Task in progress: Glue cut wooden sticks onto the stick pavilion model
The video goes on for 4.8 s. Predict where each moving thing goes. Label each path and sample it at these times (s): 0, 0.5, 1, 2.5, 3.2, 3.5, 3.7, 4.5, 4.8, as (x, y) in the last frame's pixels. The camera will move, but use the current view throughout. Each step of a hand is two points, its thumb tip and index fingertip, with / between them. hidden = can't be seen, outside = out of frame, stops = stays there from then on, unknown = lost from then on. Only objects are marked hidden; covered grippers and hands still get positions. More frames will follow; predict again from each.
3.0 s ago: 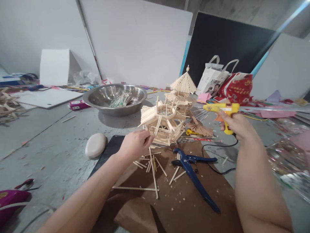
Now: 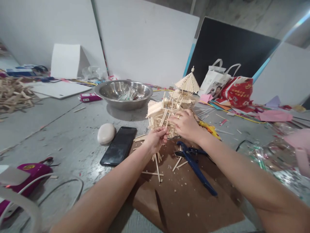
yellow hot glue gun: (209, 129) (209, 129) (209, 129) (209, 129) (207, 127) (210, 124) (219, 115) (183, 115) (181, 115)
right hand: (175, 125)/(166, 122) (174, 125)/(165, 119) (174, 126)/(165, 119) (183, 122)/(177, 116) (209, 129)/(211, 132) (211, 126)/(212, 130) (215, 123)/(214, 124) (183, 123)/(182, 122) (181, 123)/(179, 120)

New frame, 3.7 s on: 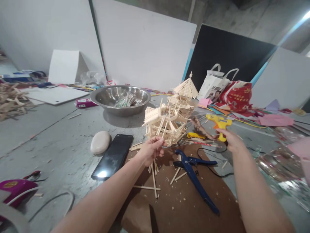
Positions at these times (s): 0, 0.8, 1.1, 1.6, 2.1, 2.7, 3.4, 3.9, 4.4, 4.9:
yellow hot glue gun: (220, 122) (181, 124) (180, 123) (180, 123) (179, 123) (180, 123) (184, 116) stops
right hand: (215, 130)/(215, 131) (182, 132)/(181, 130) (180, 132)/(178, 128) (179, 131)/(178, 127) (180, 131)/(179, 128) (180, 131)/(179, 128) (183, 124)/(184, 122) stops

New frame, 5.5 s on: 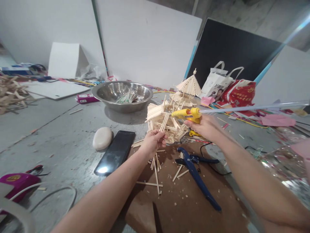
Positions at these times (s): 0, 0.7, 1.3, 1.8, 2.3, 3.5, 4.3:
yellow hot glue gun: (188, 114) (189, 114) (191, 115) (211, 120) (224, 121) (210, 132) (215, 137)
long wooden stick: (147, 184) (147, 184) (147, 184) (147, 184) (147, 184) (155, 194) (155, 197)
left hand: (167, 132)/(164, 134) (166, 132)/(165, 134) (165, 138)/(164, 133) (164, 142)/(165, 141) (152, 156)/(152, 158) (143, 186)/(145, 188) (141, 187)/(145, 192)
right hand: (186, 122)/(188, 120) (185, 121)/(188, 120) (188, 123)/(190, 121) (205, 128)/(202, 129) (220, 130)/(213, 132) (214, 134)/(215, 136) (193, 145)/(192, 147)

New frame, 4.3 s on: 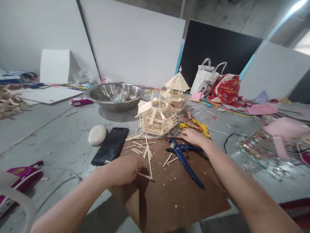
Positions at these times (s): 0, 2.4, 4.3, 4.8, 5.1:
long wooden stick: (142, 175) (111, 143) (146, 151) (125, 144) (127, 147)
green and clear plastic wrapper: hidden (208, 148) (162, 181) (177, 179) (177, 179)
left hand: (133, 172)/(137, 177) (136, 138)/(137, 139) (150, 160)/(146, 163) (135, 136)/(127, 143) (134, 147)/(132, 152)
right hand: (182, 136)/(182, 138) (149, 139)/(147, 140) (156, 131)/(157, 133) (143, 140)/(144, 141) (154, 137)/(154, 141)

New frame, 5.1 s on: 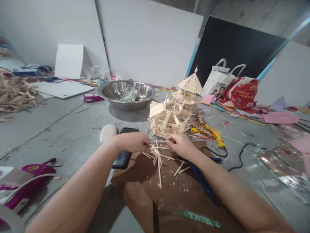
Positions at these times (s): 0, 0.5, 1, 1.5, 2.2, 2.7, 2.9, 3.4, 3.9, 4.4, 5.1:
blue cutting pliers: (200, 175) (200, 175) (200, 175) (200, 175) (200, 175) (200, 175) (200, 175) (200, 175) (200, 175) (196, 165) (206, 149)
long wooden stick: (144, 152) (146, 158) (126, 152) (147, 160) (146, 162) (146, 162) (146, 162) (146, 162) (147, 162) (150, 163) (130, 165)
medium wooden stick: (162, 141) (168, 127) (169, 123) (168, 124) (167, 122) (167, 122) (167, 122) (167, 122) (167, 122) (178, 125) (173, 136)
left hand: (148, 151)/(145, 156) (167, 135)/(169, 139) (169, 130)/(168, 134) (169, 133)/(168, 132) (167, 131)/(166, 132) (166, 131)/(166, 131) (167, 131)/(167, 132) (166, 131)/(167, 130) (166, 131)/(167, 132) (173, 135)/(172, 136) (172, 147)/(169, 148)
right hand: (167, 141)/(167, 145) (166, 136)/(165, 136) (168, 131)/(166, 139) (180, 130)/(176, 125) (176, 131)/(171, 122) (175, 131)/(170, 120) (175, 131)/(170, 119) (176, 131)/(170, 119) (181, 132)/(175, 121) (200, 174)/(200, 152) (210, 156)/(206, 145)

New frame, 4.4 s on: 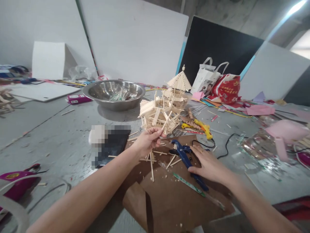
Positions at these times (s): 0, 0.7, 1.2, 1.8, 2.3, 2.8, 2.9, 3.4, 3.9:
blue cutting pliers: (186, 158) (194, 141) (178, 147) (175, 151) (174, 151) (174, 151) (174, 151) (174, 153) (175, 154)
long wooden stick: (140, 160) (120, 163) (127, 165) (129, 165) (128, 163) (131, 164) (131, 164) (129, 165) (127, 165)
medium wooden stick: (166, 122) (161, 132) (165, 135) (170, 140) (170, 139) (167, 138) (168, 138) (170, 141) (170, 144)
left hand: (163, 131)/(162, 133) (161, 142)/(158, 144) (164, 148)/(160, 148) (168, 154)/(163, 153) (165, 152)/(162, 152) (167, 153)/(164, 155) (167, 152)/(164, 156) (168, 155)/(164, 159) (169, 161)/(165, 161)
right hand: (190, 167)/(190, 146) (199, 149)/(195, 139) (184, 155)/(180, 143) (182, 159)/(177, 146) (180, 159)/(177, 147) (179, 160)/(177, 151) (179, 159)/(177, 151) (179, 161)/(180, 157) (180, 161)/(176, 150)

